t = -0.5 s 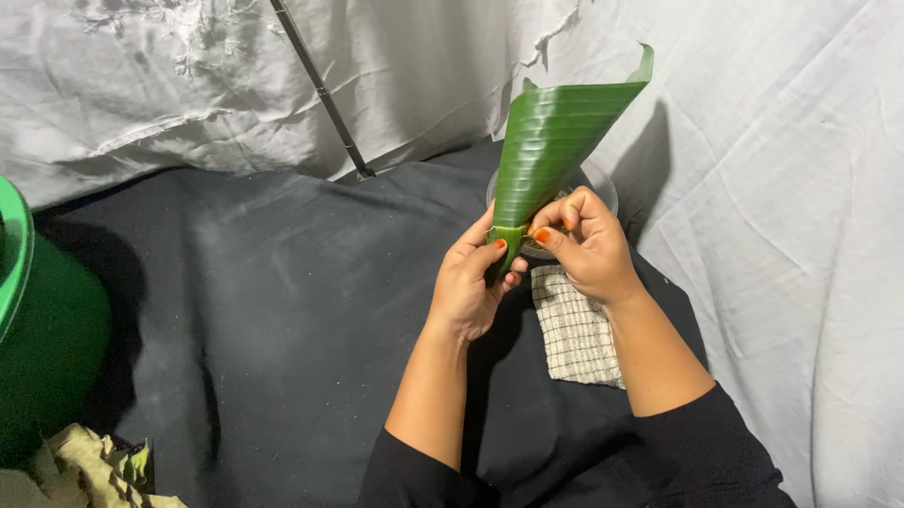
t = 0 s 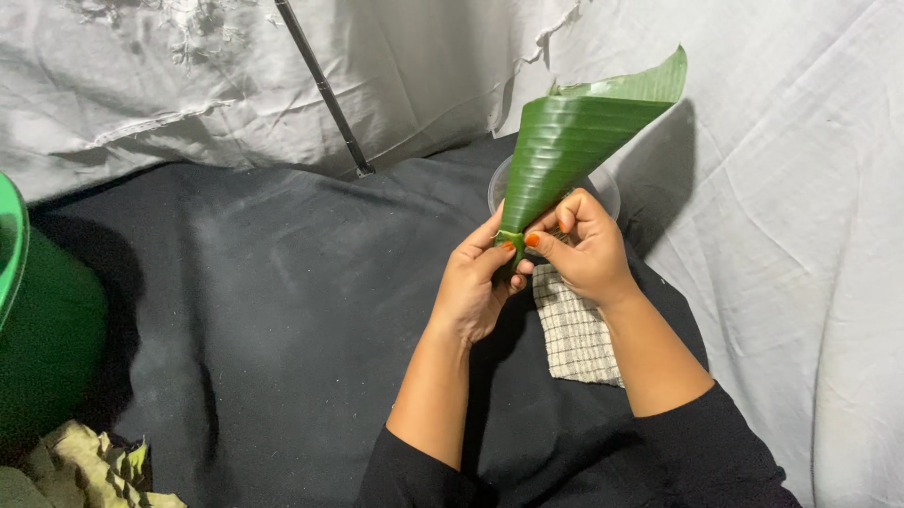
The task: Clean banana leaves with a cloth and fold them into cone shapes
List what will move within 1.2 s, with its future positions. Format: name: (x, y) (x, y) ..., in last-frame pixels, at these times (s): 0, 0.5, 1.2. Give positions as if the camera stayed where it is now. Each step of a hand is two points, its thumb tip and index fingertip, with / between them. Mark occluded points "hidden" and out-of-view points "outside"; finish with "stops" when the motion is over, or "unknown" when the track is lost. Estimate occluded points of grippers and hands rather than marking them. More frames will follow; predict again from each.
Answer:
green banana leaf cone: (568, 148) (516, 144) (591, 150)
left hand: (509, 247)/(505, 202) (529, 268)/(501, 203) (566, 287)/(537, 214)
right hand: (527, 236)/(568, 233) (527, 235)/(564, 227) (564, 231)/(600, 162)

